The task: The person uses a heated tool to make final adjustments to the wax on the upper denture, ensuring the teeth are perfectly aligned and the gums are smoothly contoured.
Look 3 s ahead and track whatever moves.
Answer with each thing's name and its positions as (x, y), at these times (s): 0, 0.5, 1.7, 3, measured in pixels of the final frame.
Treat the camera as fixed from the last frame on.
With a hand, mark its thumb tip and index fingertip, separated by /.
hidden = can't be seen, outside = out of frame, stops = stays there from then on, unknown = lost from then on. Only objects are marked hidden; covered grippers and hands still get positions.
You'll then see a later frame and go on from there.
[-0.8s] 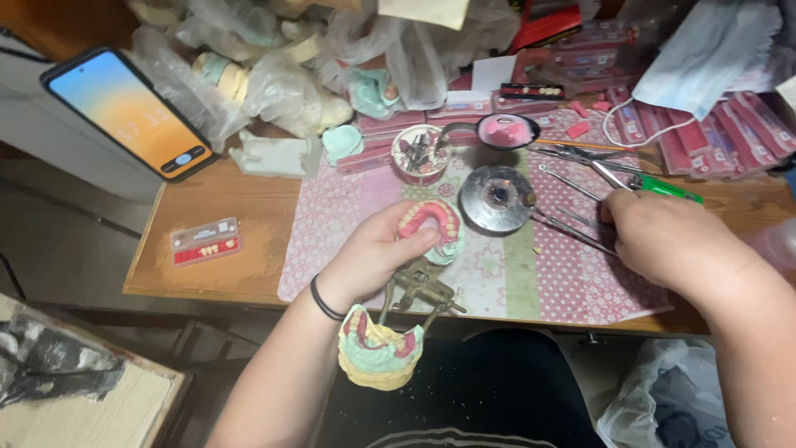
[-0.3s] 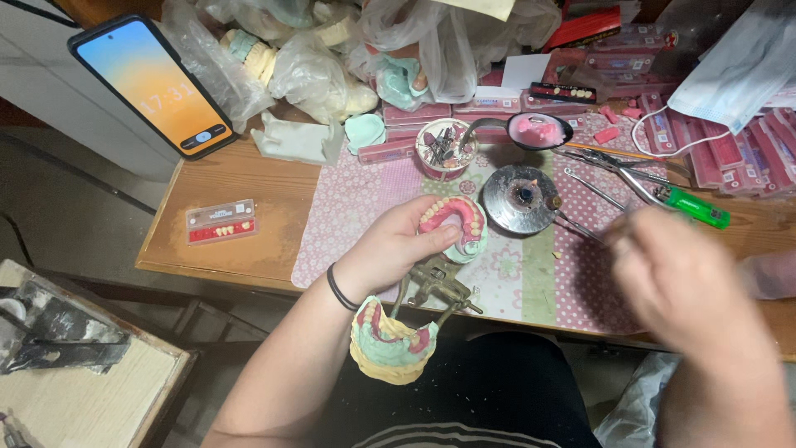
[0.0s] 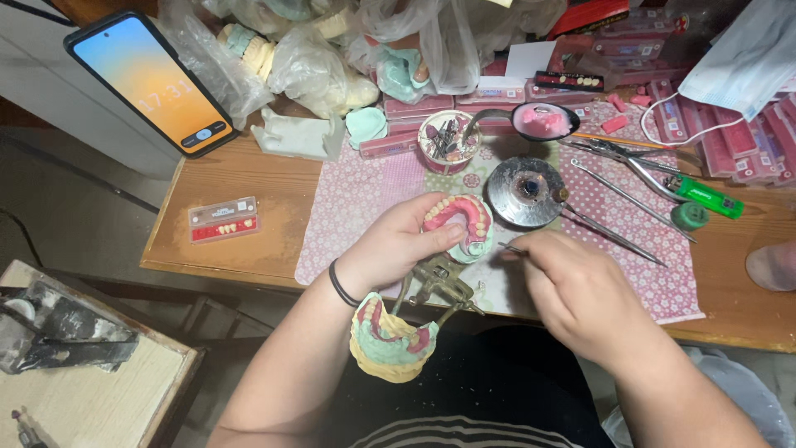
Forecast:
flat metal scalpel: (519, 253) (505, 246) (494, 252) (494, 249)
right hand: (533, 261)/(511, 257) (491, 262)/(534, 271) (494, 267)/(521, 268) (497, 253)/(517, 255)

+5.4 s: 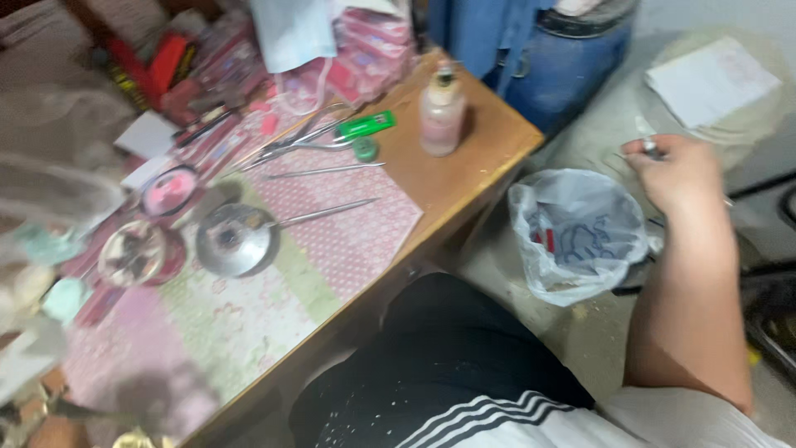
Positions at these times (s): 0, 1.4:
dental articulator with denture casts: (75, 423) (152, 373)
flat metal scalpel: (650, 148) (292, 226)
left hand: (71, 404)/(26, 370) (45, 393)/(69, 321)
right hand: (630, 156)/(629, 153) (224, 415)/(207, 330)

